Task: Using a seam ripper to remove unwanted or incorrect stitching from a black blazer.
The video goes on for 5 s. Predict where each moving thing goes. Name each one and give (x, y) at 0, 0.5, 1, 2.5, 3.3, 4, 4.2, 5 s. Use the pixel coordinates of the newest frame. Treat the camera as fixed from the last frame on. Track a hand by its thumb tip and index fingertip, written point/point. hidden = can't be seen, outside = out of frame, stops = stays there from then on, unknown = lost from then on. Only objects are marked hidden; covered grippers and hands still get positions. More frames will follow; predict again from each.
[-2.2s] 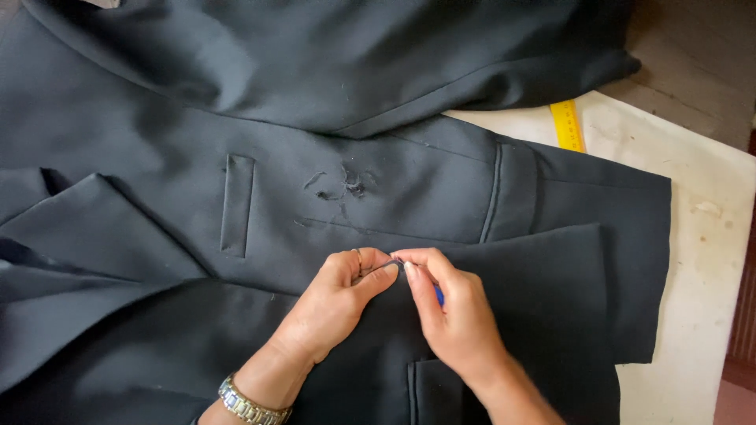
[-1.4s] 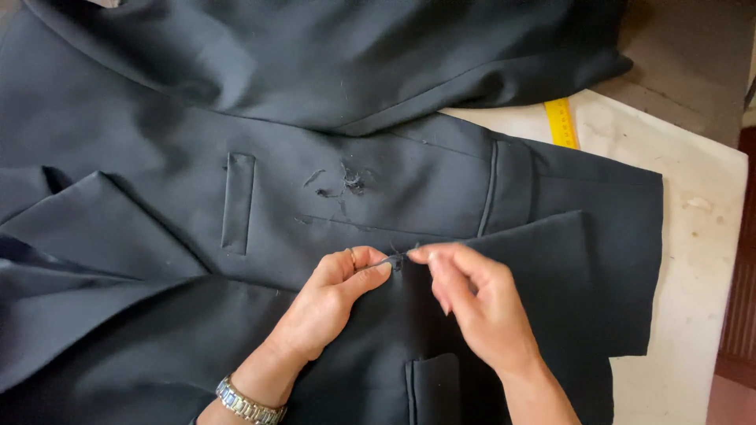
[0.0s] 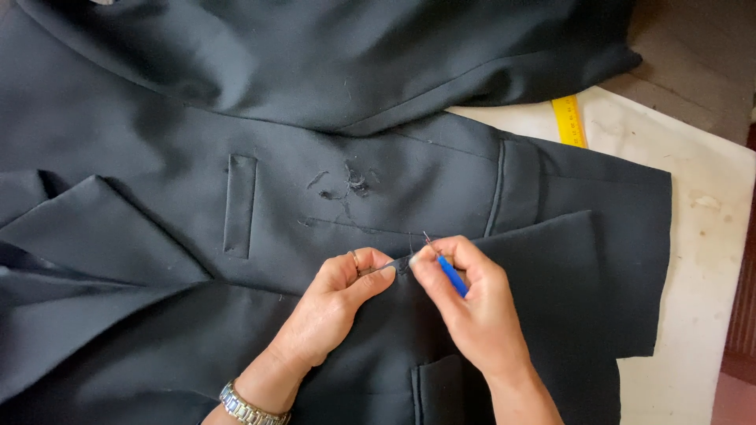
blue-handled seam ripper: (448, 269) (446, 259) (475, 241) (457, 353) (453, 343) (450, 335) (448, 336) (441, 337)
left hand: (392, 269)/(394, 281) (397, 267)/(390, 287) (396, 267)/(392, 285) (389, 288)/(392, 307) (393, 290)/(393, 294) (382, 287)/(390, 312) stops
right hand: (418, 262)/(417, 264) (415, 252)/(432, 276) (445, 236)/(448, 242) (431, 345)/(437, 349) (425, 269)/(395, 260) (421, 315)/(404, 287) (417, 317)/(401, 287) (415, 315)/(397, 290)

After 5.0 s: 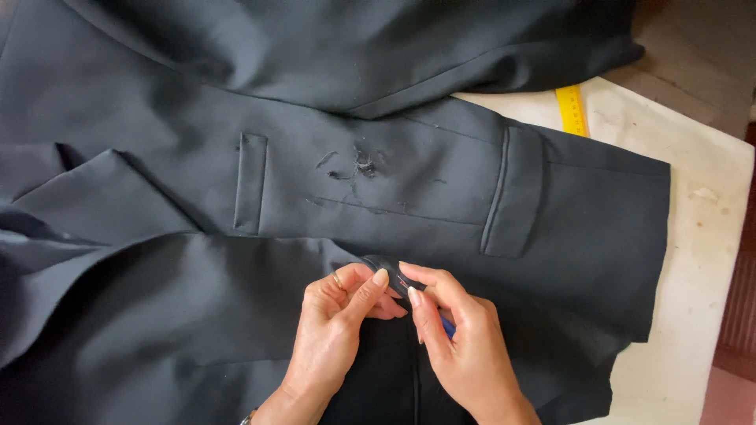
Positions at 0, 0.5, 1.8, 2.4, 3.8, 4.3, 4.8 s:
blue-handled seam ripper: (442, 319) (441, 320) (430, 256) (460, 256) (495, 186) (467, 286) (514, 242)
left hand: (387, 272)/(394, 299) (384, 271)/(393, 297) (392, 281)/(394, 306) (381, 274)/(388, 308) (387, 268)/(399, 299) (389, 268)/(399, 298) (421, 255)/(422, 253)
right hand: (417, 297)/(400, 273) (412, 300)/(398, 275) (434, 254)/(413, 253) (449, 261)/(435, 264) (464, 181)/(475, 197) (410, 301)/(424, 250) (477, 245)/(474, 243)

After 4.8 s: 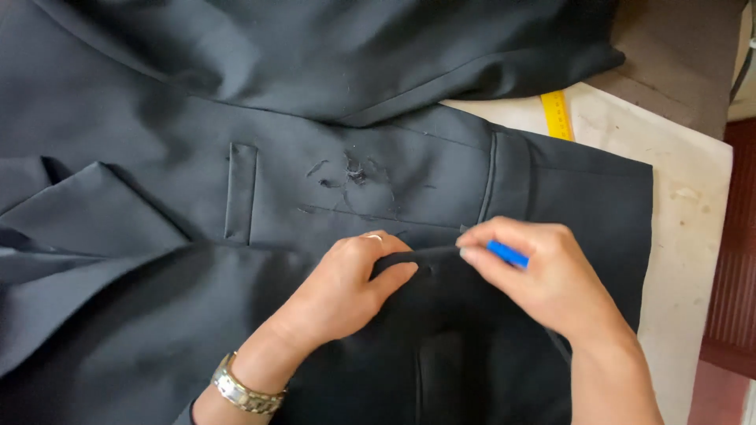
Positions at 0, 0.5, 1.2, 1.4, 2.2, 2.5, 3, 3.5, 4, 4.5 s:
blue-handled seam ripper: (502, 250) (435, 267) (465, 296) (474, 304) (430, 280) (422, 264) (416, 262) (432, 273) (442, 263) (435, 264)
left hand: (411, 266)/(413, 262) (401, 262)/(403, 277) (407, 265)/(406, 275) (405, 265)/(405, 269) (406, 263)/(401, 274) (408, 262)/(396, 278) (405, 262)/(398, 281) (399, 264)/(398, 272) stops
right hand: (466, 254)/(464, 252) (415, 262)/(422, 266) (480, 247)/(445, 248) (444, 285)/(425, 258) (430, 280)/(416, 258) (426, 273)/(413, 263) (419, 268)/(409, 260) (433, 241)/(419, 273) (417, 255)/(422, 267) (411, 259)/(417, 265)

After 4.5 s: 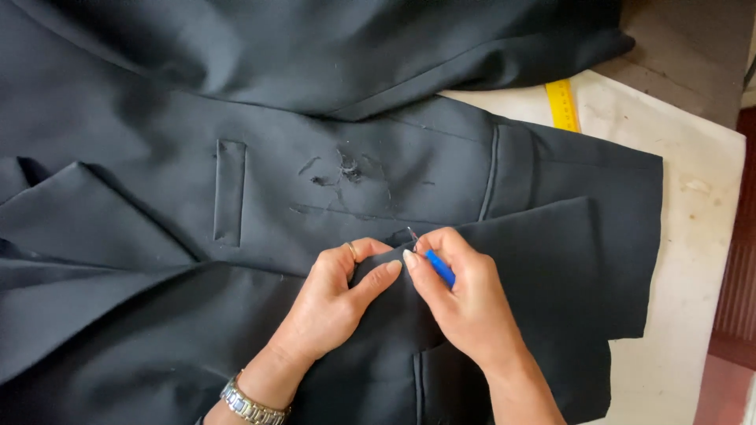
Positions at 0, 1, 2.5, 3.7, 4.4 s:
blue-handled seam ripper: (436, 263) (428, 254) (464, 311) (440, 339) (449, 297)
left hand: (399, 263)/(398, 273) (399, 264)/(395, 273) (391, 299)/(378, 312) (377, 293)/(381, 322) (378, 292)/(380, 324)
right hand: (411, 258)/(417, 264) (409, 252)/(416, 256) (434, 308)/(462, 319) (412, 323)/(400, 301) (414, 302)/(401, 302)

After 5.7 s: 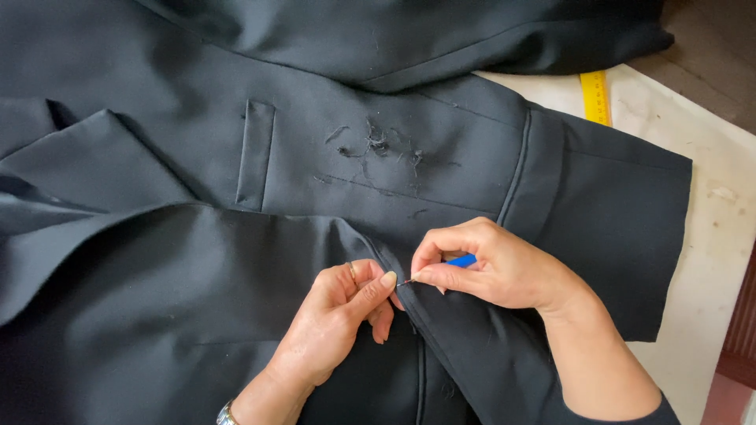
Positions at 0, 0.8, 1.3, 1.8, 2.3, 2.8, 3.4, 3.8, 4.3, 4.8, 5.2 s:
blue-handled seam ripper: (456, 263) (468, 253) (497, 254) (474, 325) (474, 325) (467, 322) (478, 322) (456, 286) (499, 196) (468, 290) (520, 250)
left hand: (395, 274)/(395, 307) (393, 271)/(405, 299) (404, 275)/(407, 303) (401, 270)/(390, 303) (401, 270)/(393, 301) (400, 270)/(394, 300) (403, 268)/(413, 300) (403, 269)/(394, 303) (404, 267)/(406, 299) (403, 263)/(418, 270) (415, 266)/(426, 245)
right hand: (417, 276)/(424, 286) (445, 254)/(451, 261) (469, 244)/(474, 264) (443, 307)/(427, 280) (444, 307)/(427, 281) (443, 307)/(426, 281) (448, 284)/(426, 272) (421, 282)/(432, 282) (478, 187)/(465, 171) (419, 313)/(452, 264) (492, 247)/(494, 245)

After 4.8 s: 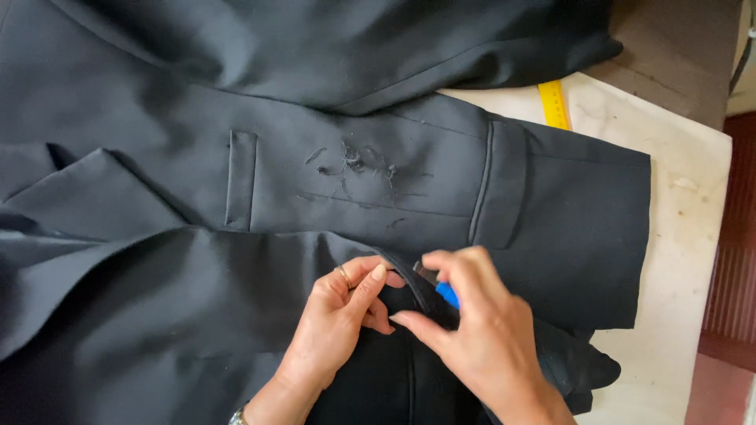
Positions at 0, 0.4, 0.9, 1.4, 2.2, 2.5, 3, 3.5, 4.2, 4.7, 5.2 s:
blue-handled seam ripper: (444, 290) (491, 250) (573, 232) (471, 266) (450, 271) (456, 278) (406, 229) (442, 169) (424, 187) (457, 187) (421, 166)
clump of black thread scraps: (356, 163) (356, 163) (356, 163) (356, 163) (356, 163) (356, 163) (356, 163) (365, 166) (376, 170) (377, 171) (391, 157)
left hand: (383, 269)/(399, 275) (391, 271)/(399, 251) (416, 258)/(408, 277) (409, 251)/(387, 282) (410, 251)/(373, 274) (411, 251)/(378, 278) (401, 289)/(388, 251) (358, 180)/(373, 155) (320, 202)/(312, 199) (321, 206)/(308, 197) (368, 172)/(375, 178)
right hand: (402, 316)/(428, 267) (465, 249)/(467, 248) (541, 226)/(546, 217) (445, 258)/(447, 265) (436, 263)/(439, 269) (433, 270)/(442, 282) (393, 225)/(401, 224) (411, 155)/(416, 157) (397, 182)/(399, 180) (426, 181)/(432, 176) (392, 159)/(387, 162)

